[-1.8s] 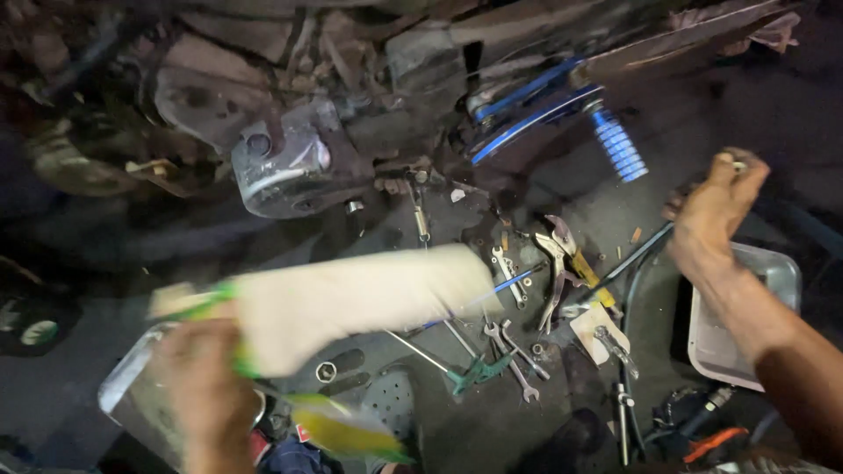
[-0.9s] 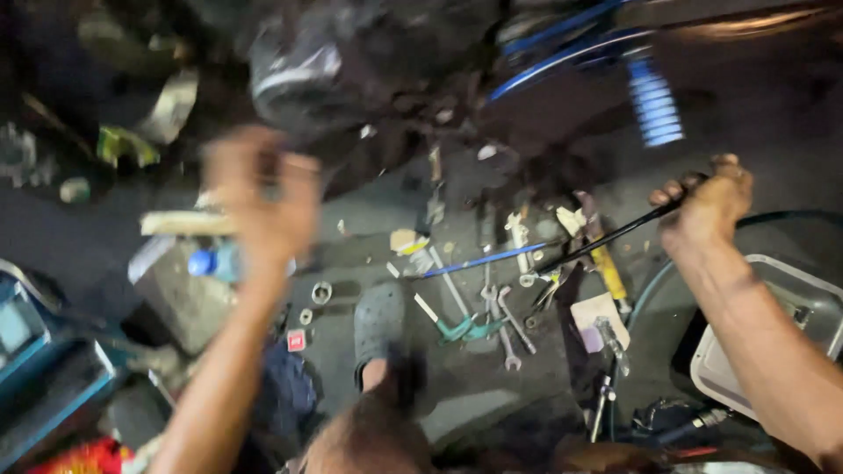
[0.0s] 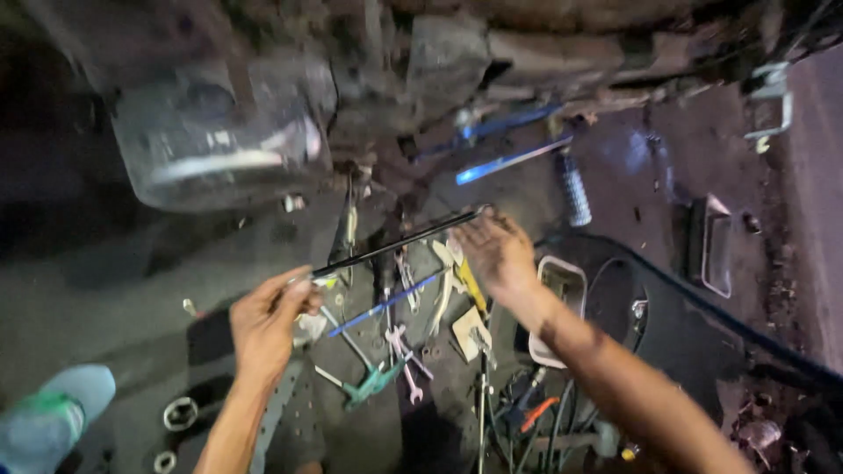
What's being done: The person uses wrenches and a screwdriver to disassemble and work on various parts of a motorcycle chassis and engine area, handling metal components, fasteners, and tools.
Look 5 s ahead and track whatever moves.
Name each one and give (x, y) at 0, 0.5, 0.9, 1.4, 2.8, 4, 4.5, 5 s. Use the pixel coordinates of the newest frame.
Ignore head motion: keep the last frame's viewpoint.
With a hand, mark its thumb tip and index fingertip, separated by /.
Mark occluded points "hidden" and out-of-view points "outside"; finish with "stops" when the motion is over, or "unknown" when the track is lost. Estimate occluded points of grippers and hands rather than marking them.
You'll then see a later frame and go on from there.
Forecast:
black linkage rod with eye ends: (393, 245) (396, 213) (400, 201) (424, 212) (444, 236) (479, 266) (484, 261) (489, 258)
left hand: (305, 283)/(305, 268) (286, 239)/(289, 220) (282, 245)/(280, 233) (310, 246)/(318, 251) (360, 254)/(366, 284) (407, 266)/(426, 265) (452, 327)/(442, 313) (427, 299)/(416, 320)
right hand: (484, 220)/(488, 216) (491, 202)/(501, 194) (490, 185)/(500, 177) (503, 194)/(511, 185) (482, 211)/(471, 215) (505, 208)/(487, 217) (518, 218)/(503, 228) (546, 226)/(528, 230)

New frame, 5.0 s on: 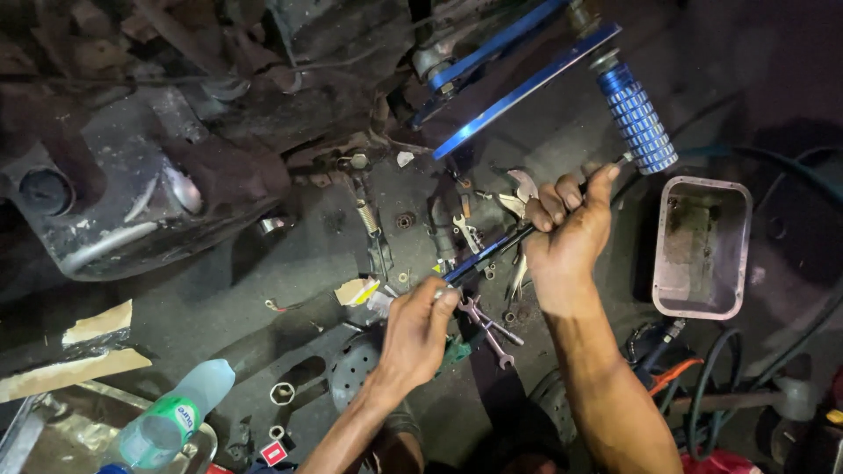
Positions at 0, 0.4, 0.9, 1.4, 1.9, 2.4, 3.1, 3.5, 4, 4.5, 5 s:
black linkage rod with eye ends: (529, 229) (562, 222) (541, 234) (540, 228) (539, 226) (539, 218) (514, 194) (458, 197) (444, 286) (428, 311) (428, 296)
left hand: (448, 295)/(449, 313) (445, 280)/(444, 321) (464, 304)/(460, 320) (457, 287)/(456, 277) (467, 291)/(444, 261) (441, 275)/(452, 301) (431, 274)/(435, 268) (395, 292)/(403, 281) (397, 275)/(407, 242) (403, 239)/(404, 217) (403, 215)/(393, 206)
right hand: (615, 167)/(589, 175) (652, 165)/(621, 176) (633, 164)/(603, 177) (616, 172)/(599, 178) (615, 172)/(598, 175) (629, 158)/(593, 150) (554, 159)/(558, 168) (516, 188)/(502, 159) (450, 266)/(434, 275) (416, 305)/(414, 300) (413, 303)/(417, 296)

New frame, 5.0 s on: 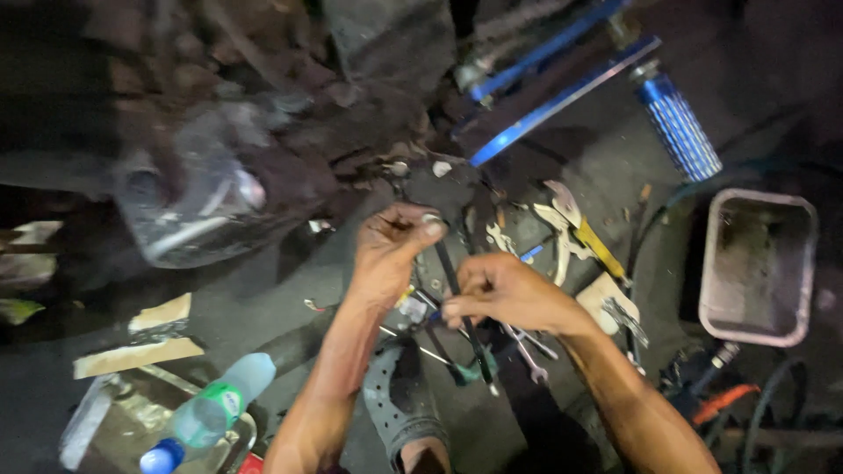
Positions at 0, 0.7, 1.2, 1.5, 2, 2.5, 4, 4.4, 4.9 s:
black linkage rod with eye ends: (461, 300) (470, 281) (492, 247) (530, 223) (530, 220) (481, 175) (444, 158) (449, 155) (434, 161)
left hand: (439, 221)/(429, 212) (442, 212)/(430, 207) (474, 279)/(455, 231) (471, 328)/(480, 318) (443, 306)/(456, 310) (367, 232)/(364, 224) (338, 230)/(318, 233) stops
right hand: (447, 307)/(451, 300) (462, 289)/(458, 297) (480, 244)/(488, 234) (527, 200)/(538, 195) (545, 198)/(547, 197) (502, 166)/(515, 166) (509, 137)/(518, 112) (574, 119)/(581, 108) (576, 111)/(589, 114)

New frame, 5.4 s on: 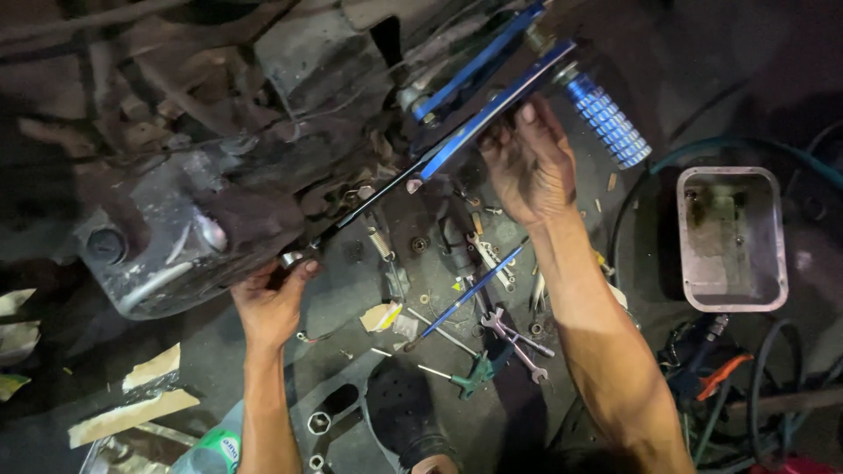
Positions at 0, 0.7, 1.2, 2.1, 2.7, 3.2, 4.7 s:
black linkage rod with eye ends: (399, 178) (396, 183) (397, 184) (397, 183) (395, 185) (391, 185) (410, 194)
right hand: (522, 109)/(525, 103) (527, 102)/(538, 99) (525, 102)/(531, 96) (527, 115)/(539, 105) (514, 130)/(530, 109) (516, 125)/(532, 107) (463, 156)/(473, 160)

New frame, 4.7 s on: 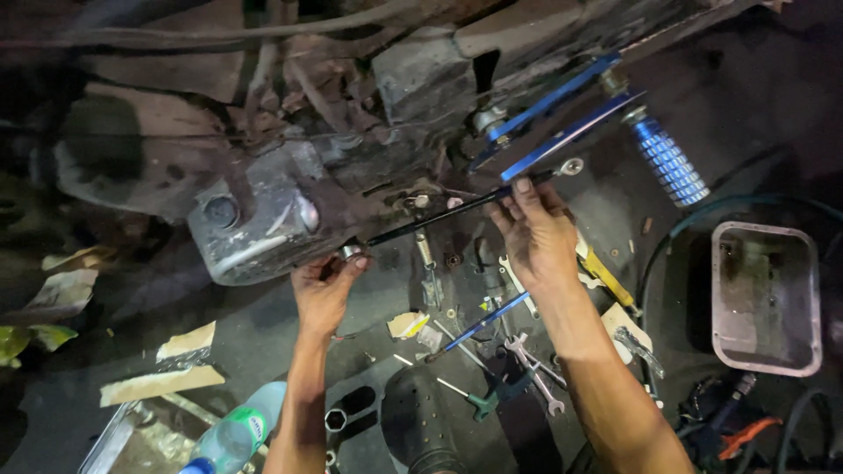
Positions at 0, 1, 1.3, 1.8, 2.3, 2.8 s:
black linkage rod with eye ends: (461, 209) (516, 230) (514, 234) (518, 237) (519, 239) (526, 238)
left hand: (368, 258)/(356, 255) (425, 296)/(421, 283) stops
right hand: (520, 180)/(529, 185) (571, 197)/(565, 200) (562, 206)/(560, 203) (558, 211)/(540, 191) (541, 225)/(536, 203) (539, 222)/(536, 220)

